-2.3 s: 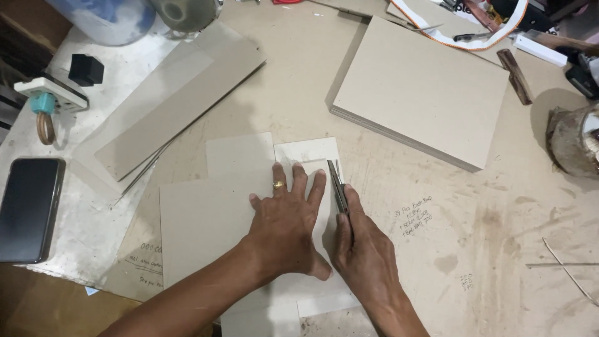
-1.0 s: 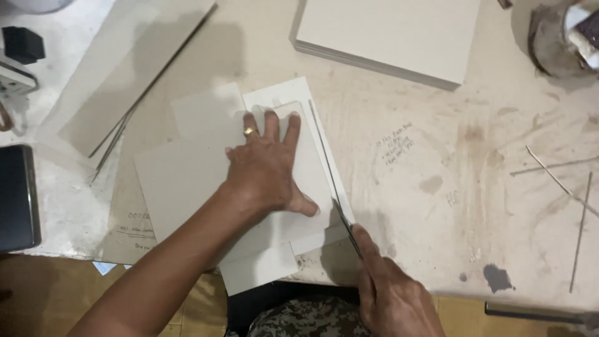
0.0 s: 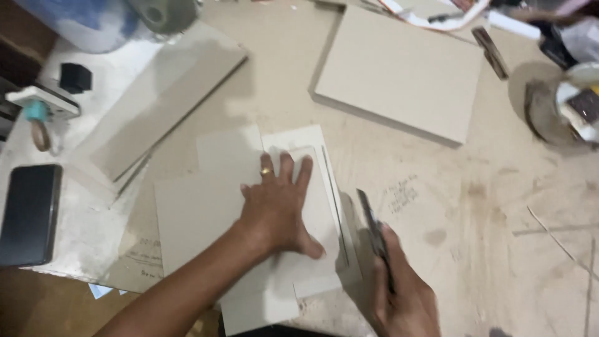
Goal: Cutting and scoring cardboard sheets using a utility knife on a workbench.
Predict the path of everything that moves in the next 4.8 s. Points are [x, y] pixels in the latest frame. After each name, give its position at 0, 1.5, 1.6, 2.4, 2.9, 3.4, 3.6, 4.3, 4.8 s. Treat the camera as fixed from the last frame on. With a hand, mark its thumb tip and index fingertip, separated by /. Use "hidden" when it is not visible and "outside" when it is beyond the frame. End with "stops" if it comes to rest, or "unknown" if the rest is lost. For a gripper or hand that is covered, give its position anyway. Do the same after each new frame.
utility knife: [373, 229] [326, 179] [326, 178] [347, 260] [356, 296] [357, 268] [358, 256] [363, 224] [328, 181]
right hand: [378, 263]/[381, 226] [330, 201]/[332, 168] [330, 200]/[332, 168] [358, 303]/[356, 255] outside/[365, 296] unknown

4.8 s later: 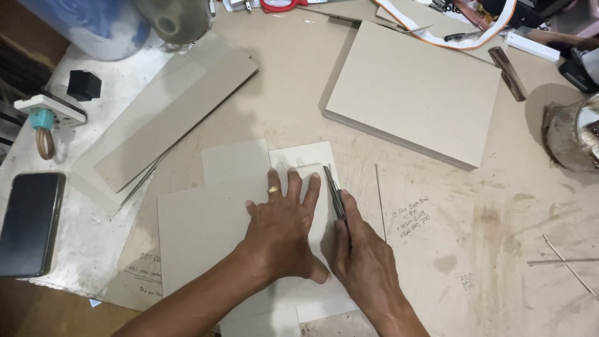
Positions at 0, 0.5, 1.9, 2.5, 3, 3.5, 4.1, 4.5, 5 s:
utility knife: [337, 200] [333, 197] outside [412, 279] [346, 206] [336, 200] [339, 218] [359, 312] [363, 331]
right hand: [339, 228]/[346, 192] [335, 221]/[340, 187] outside/[387, 333] [417, 307]/[421, 273] [349, 241]/[355, 203] [339, 233]/[346, 196] [346, 251]/[346, 207] outside/[368, 308] outside/[368, 335]

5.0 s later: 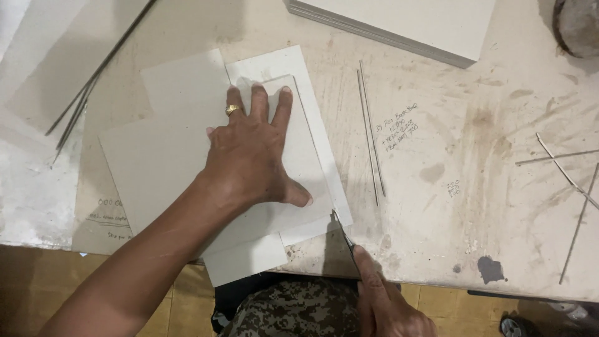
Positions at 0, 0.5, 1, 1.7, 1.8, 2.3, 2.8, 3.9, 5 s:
utility knife: [350, 245] [390, 244] [321, 121] [312, 119] [313, 121] [346, 223] [380, 238] [461, 197] [495, 214]
grey cardboard template sheet: [206, 170] [203, 168] [203, 169] [204, 173] [207, 172] [208, 174] [207, 174] [216, 179] [216, 179]
left hand: [308, 207]/[285, 90] [308, 205]/[284, 88] [309, 209]/[285, 94] [309, 209]/[286, 93] [310, 210]/[287, 94] [308, 210]/[285, 93] [308, 211]/[285, 93] [305, 200]/[288, 122] [120, 284]/[88, 242]
right hand: [358, 285]/[355, 249] [392, 275]/[392, 234] [325, 156]/[331, 112] [316, 144]/[319, 104] [318, 146]/[321, 108] [357, 269]/[357, 221] [385, 272]/[383, 233] [451, 223]/[470, 190] [428, 200]/[440, 180]

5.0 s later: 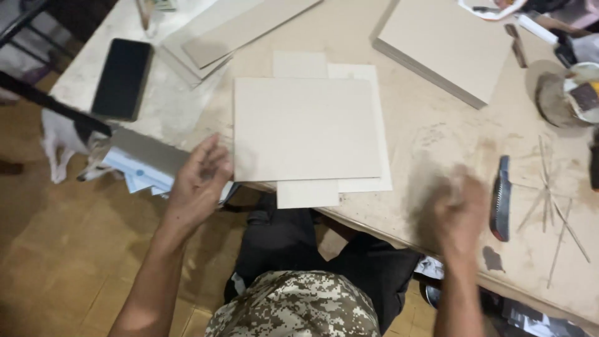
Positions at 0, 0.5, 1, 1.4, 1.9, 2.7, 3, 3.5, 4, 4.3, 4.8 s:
grey cardboard template sheet: [305, 128] [309, 129] [313, 120] [317, 119] [427, 111] [500, 127] [561, 79] [481, 55] [477, 52] [477, 53] [478, 60]
trimmed grey cardboard sheet: hidden hidden [261, 171] [268, 169] [222, 205] [158, 158] stops
left hand: [231, 165]/[213, 135] [243, 171]/[219, 141] [229, 143]/[225, 118] [240, 139]/[228, 116] [131, 220]/[136, 196] [94, 189]/[99, 192] [208, 132]/[205, 130] [388, 46]/[388, 24] [382, 39]/[387, 16] [387, 31]/[393, 9] [394, 37]/[388, 27]
right hand: [452, 188]/[465, 169] [375, 167]/[381, 148] [381, 149]/[399, 132] [383, 155]/[402, 135] [466, 183]/[481, 165] [524, 199]/[541, 175] [548, 161]/[562, 153] [512, 95]/[514, 98] [505, 98]/[509, 100] [509, 98]/[510, 103] [508, 99]/[512, 98]

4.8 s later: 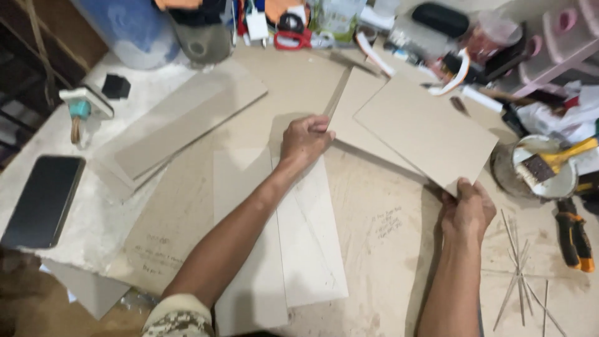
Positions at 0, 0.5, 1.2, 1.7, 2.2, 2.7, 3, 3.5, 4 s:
grey cardboard template sheet: [426, 136] [424, 132] [411, 121] [461, 133] [425, 155] [377, 184] [513, 299] [472, 321] [480, 316]
grey cardboard sheet: hidden hidden outside outside outside outside [523, 304] [483, 325] [490, 319]
left hand: [332, 133]/[327, 120] [329, 131]/[326, 119] [339, 142]/[338, 118] [348, 137]/[350, 111] unknown
right hand: [459, 178]/[464, 175] [458, 176]/[462, 176] [450, 170]/[454, 167] [514, 194]/[515, 183] outside unknown

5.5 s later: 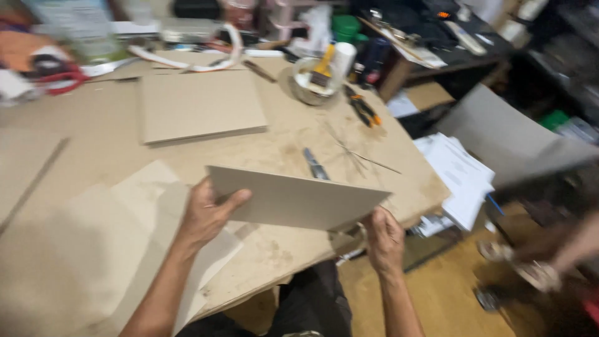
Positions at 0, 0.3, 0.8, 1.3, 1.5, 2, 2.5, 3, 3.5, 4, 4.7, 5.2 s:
grey cardboard template sheet: [295, 199] [311, 193] [296, 200] [250, 169] [263, 165] [367, 156] [362, 151] [366, 150] [366, 151] [338, 153] [306, 139] [226, 163]
grey cardboard sheet: [299, 197] [313, 190] [346, 179] [491, 185] [461, 174] hidden hidden hidden hidden [431, 165] stops
grey cardboard sheet: [203, 105] [203, 105] [203, 105] [203, 105] [203, 105] [203, 105] [203, 105] [212, 105] [204, 99] [203, 135] [192, 155] [193, 170]
left hand: [259, 193]/[256, 179] [247, 190]/[248, 176] [247, 196]/[238, 193] [195, 175]/[193, 170] [210, 171]/[212, 167] [232, 154]/[228, 135] [190, 140]/[179, 133] [189, 137]/[182, 130] [177, 127]/[171, 129] [164, 154]/[166, 154] [133, 175]/[146, 180] [171, 210]/[164, 201]
right hand: [380, 211]/[367, 209] [375, 207]/[366, 221] [410, 215]/[401, 216] [493, 226]/[500, 235] [483, 198]/[483, 208] [401, 187]/[402, 174] [397, 181]/[394, 174] [396, 181]/[398, 164] [398, 179]/[397, 168] [375, 174]/[374, 159] [342, 159]/[339, 154] [275, 163]/[275, 168]

